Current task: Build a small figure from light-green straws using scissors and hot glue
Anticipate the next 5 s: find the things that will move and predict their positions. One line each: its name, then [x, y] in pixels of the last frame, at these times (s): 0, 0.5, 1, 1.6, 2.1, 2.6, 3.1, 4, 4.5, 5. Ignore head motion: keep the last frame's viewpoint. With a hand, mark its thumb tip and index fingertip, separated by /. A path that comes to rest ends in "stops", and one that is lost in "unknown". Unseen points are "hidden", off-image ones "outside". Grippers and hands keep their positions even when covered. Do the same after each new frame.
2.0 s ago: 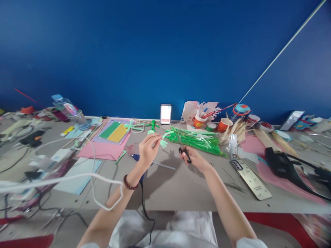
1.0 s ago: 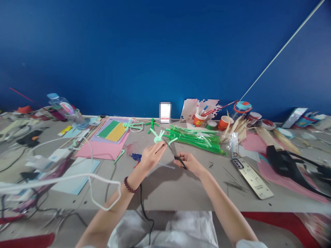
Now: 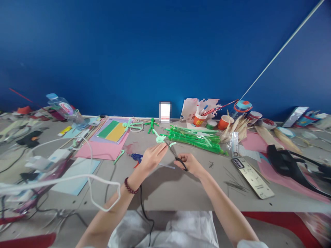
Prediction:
light-green stick figure: [160, 140] [161, 140] [161, 141] [158, 139] [166, 146] [164, 148] [178, 159] [184, 157] stops
black-handled scissors: [177, 158] [177, 158] [177, 158] [181, 154] [183, 152] [180, 153] hidden hidden hidden [177, 150]
left hand: [164, 151]/[168, 150] [164, 151]/[168, 150] [165, 153]/[171, 150] [162, 149]/[167, 147] [158, 141]/[157, 140] [156, 139]/[155, 137] [169, 150]/[169, 149] [172, 155]/[176, 152] [169, 154]/[176, 151] [172, 157]/[177, 155]
right hand: [173, 163]/[181, 164] [173, 163]/[182, 165] [172, 163]/[179, 166] [175, 157]/[183, 162] [182, 156]/[188, 159] [182, 156]/[182, 154] [179, 156]/[176, 150] [181, 152]/[180, 153] [181, 151]/[180, 155] [179, 154]/[180, 157]

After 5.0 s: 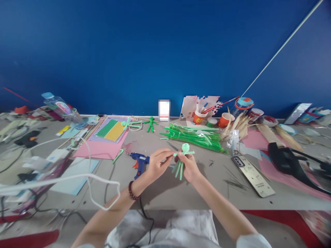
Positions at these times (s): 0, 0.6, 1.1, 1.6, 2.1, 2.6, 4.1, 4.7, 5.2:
left hand: [171, 156]/[177, 154] [172, 156]/[178, 155] [172, 156]/[177, 156] [173, 157]/[176, 156] [174, 157]/[176, 156] [174, 156]/[174, 157] [172, 149]/[172, 151] [172, 152]/[173, 144] [172, 152]/[173, 145]

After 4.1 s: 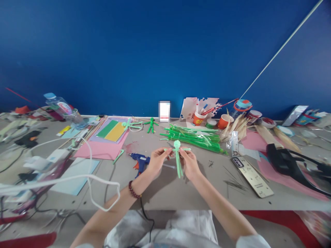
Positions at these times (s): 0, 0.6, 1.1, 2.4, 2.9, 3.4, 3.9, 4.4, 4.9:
light-green stick figure: [177, 156] [177, 157] [177, 158] [175, 154] [174, 154] [163, 144] [159, 139] [152, 137] [155, 138]
short light-green straw piece: [164, 139] [164, 139] [164, 139] [164, 139] [164, 139] [165, 139] [165, 139] [166, 139] [160, 149]
left hand: [172, 150]/[173, 152] [172, 153]/[173, 145] [172, 152]/[173, 145] [174, 154]/[172, 151] [175, 154]/[172, 152] [165, 143]/[163, 145] [159, 140]/[162, 143] [152, 137]/[154, 140] [156, 139]/[156, 139]
right hand: [180, 150]/[179, 151] [177, 153]/[178, 155] [177, 153]/[177, 153] [178, 154]/[177, 154] [177, 153]/[177, 153] [186, 147]/[185, 146] [171, 144]/[168, 144] [168, 140]/[165, 137] [165, 149]/[163, 147]

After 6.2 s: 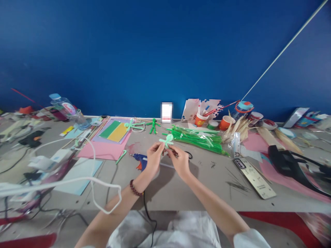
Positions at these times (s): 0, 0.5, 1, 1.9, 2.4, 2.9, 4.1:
left hand: [165, 145]/[165, 147] [166, 146]/[164, 148] [169, 148]/[167, 151] [172, 148]/[171, 145] [170, 149]/[169, 147] [170, 147]/[170, 148] [172, 150]/[170, 152]
right hand: [168, 151]/[166, 148] [170, 148]/[169, 150] [171, 149]/[173, 149] [173, 148]/[173, 148] [172, 149]/[171, 147] [173, 148]/[173, 148] [171, 148]/[173, 150]

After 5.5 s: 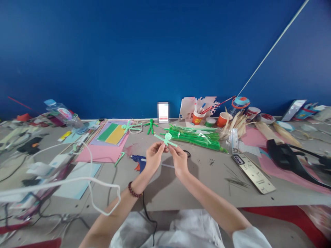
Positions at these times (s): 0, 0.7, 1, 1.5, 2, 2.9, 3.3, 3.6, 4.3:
left hand: [165, 145]/[165, 146] [167, 145]/[167, 146] [166, 146]/[166, 145] [166, 148]/[166, 143] [165, 150]/[168, 145] [165, 145]/[165, 151] [167, 148]/[164, 152] [167, 150]/[166, 155] [171, 150]/[167, 146]
right hand: [170, 147]/[167, 147] [170, 146]/[169, 146] [170, 146]/[169, 147] [169, 146]/[169, 148] [169, 147]/[169, 148] [169, 148]/[168, 147] [170, 147]/[168, 146] [169, 148]/[170, 148] [172, 146]/[176, 149]

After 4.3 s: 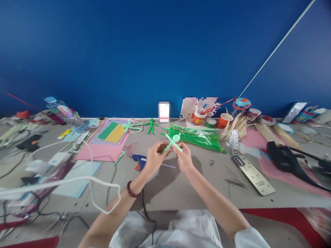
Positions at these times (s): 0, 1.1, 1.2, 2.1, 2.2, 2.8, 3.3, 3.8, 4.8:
left hand: [171, 150]/[168, 146] [169, 147]/[170, 154] [169, 146]/[170, 152] [165, 148]/[168, 144] [164, 147]/[166, 144] [165, 149]/[169, 145] [166, 151]/[170, 145] [166, 150]/[168, 148] [169, 146]/[168, 150]
right hand: [173, 146]/[177, 149] [171, 146]/[171, 149] [173, 145]/[176, 150] [170, 148]/[167, 146] [169, 149]/[166, 145] [170, 147]/[169, 148] [170, 147]/[168, 147] [171, 147]/[167, 146] [171, 146]/[170, 148]

